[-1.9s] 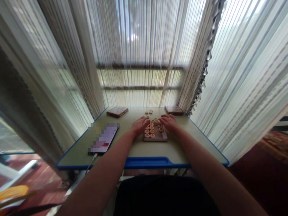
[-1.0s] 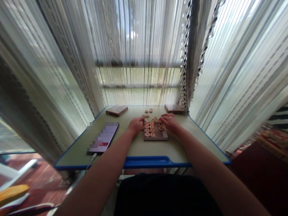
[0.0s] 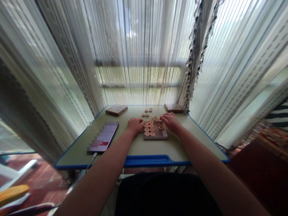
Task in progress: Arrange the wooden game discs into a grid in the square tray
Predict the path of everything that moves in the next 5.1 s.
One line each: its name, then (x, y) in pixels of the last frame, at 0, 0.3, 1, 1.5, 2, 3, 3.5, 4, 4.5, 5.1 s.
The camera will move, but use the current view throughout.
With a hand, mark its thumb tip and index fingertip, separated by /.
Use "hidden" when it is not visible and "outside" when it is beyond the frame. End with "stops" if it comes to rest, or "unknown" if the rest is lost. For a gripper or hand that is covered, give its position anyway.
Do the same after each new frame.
round wooden game disc: (142, 124) (141, 122) (140, 116) (144, 116) (151, 119) (161, 125) stops
left hand: (142, 123)/(143, 122) (142, 122)/(142, 121) (142, 117)/(140, 115) (143, 116)/(142, 116) (150, 119)/(149, 117) (138, 111)/(140, 115) (138, 111)/(139, 115) (137, 112)/(138, 116) (137, 112)/(137, 116) (135, 115)/(136, 116)
right hand: (161, 117)/(160, 120) (161, 117)/(160, 120) (161, 117)/(160, 119) (159, 119)/(159, 118) (152, 122)/(152, 118) (159, 124)/(159, 122) (159, 124)/(159, 122) (159, 124)/(160, 123) (159, 124)/(160, 122) (160, 122)/(160, 122)

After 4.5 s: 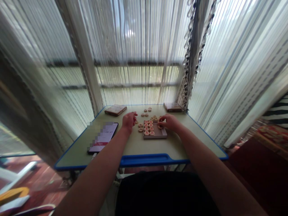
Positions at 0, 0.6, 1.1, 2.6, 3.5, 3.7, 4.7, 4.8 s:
left hand: (136, 112)/(137, 115) (135, 115)/(135, 115) (139, 121)/(138, 119) (135, 120)/(137, 120) (137, 123)/(141, 123) (138, 123)/(141, 122) (135, 119)/(137, 119) (135, 119)/(137, 119)
right hand: (159, 123)/(160, 121) (159, 121)/(160, 121) (161, 118)/(161, 119) (161, 118)/(161, 120) (163, 116)/(162, 117) (167, 116)/(162, 115) stops

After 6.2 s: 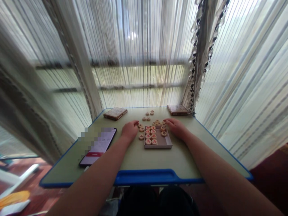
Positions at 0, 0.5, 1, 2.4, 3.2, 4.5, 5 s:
round wooden game disc: (147, 113) (147, 113) (147, 113) (147, 113) (146, 114) (154, 112) (166, 117)
left hand: (136, 125)/(139, 122) (138, 125)/(140, 122) (138, 125)/(140, 122) (143, 110)/(143, 109) (146, 110)/(148, 114) (155, 111)/(153, 109) (166, 115)/(165, 114)
right hand: (168, 120)/(163, 121) (164, 120)/(158, 120) (167, 118)/(162, 120) (169, 123)/(161, 120) (169, 121)/(163, 120) (169, 117)/(167, 114) (166, 119)/(165, 116)

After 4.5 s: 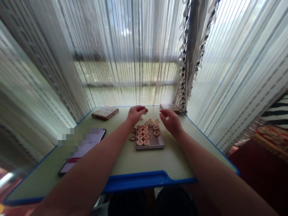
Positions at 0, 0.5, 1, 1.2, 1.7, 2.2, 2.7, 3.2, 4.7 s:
round wooden game disc: (146, 110) (159, 115) (157, 126) (156, 128) (158, 131) stops
left hand: (147, 109)/(146, 107) (159, 114)/(158, 112) (137, 111)/(138, 113) (136, 112)/(136, 114) (135, 112)/(135, 115) (137, 113)/(137, 115) stops
right hand: (162, 115)/(160, 112) (159, 118)/(158, 115) (159, 129)/(159, 125) (159, 130)/(158, 126) (159, 135)/(158, 131) (158, 135)/(159, 131) (158, 134)/(158, 133) (158, 131)/(157, 130) (158, 123)/(155, 120)

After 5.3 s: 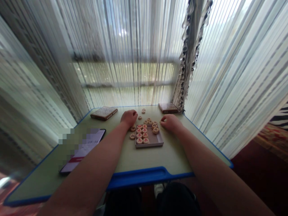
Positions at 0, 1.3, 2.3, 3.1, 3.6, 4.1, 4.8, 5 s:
round wooden game disc: (156, 130) (153, 138) (156, 134) stops
right hand: (161, 121)/(162, 121) (154, 139)/(154, 139) (157, 138)/(155, 136) (160, 119)/(158, 113) (161, 116)/(160, 116) (163, 120)/(156, 120) (158, 121)/(160, 120) (160, 120)/(160, 120)

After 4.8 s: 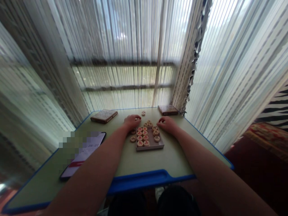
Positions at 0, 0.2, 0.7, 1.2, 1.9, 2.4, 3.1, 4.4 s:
round wooden game disc: (150, 124) (150, 124) (150, 124) (150, 124) (154, 123) (154, 124) (161, 116) (157, 137)
left hand: (140, 120)/(141, 119) (141, 119)/(141, 118) (139, 118)/(139, 119) (139, 118)/(138, 119) (131, 118)/(134, 115) (131, 117)/(134, 116) (131, 115)/(135, 115) (131, 116)/(131, 117)
right hand: (158, 123)/(159, 122) (160, 123)/(160, 122) (160, 123)/(157, 122) (160, 124)/(158, 123) (159, 124)/(154, 123) (158, 126)/(153, 125) (161, 119)/(160, 114) (159, 139)/(158, 134)

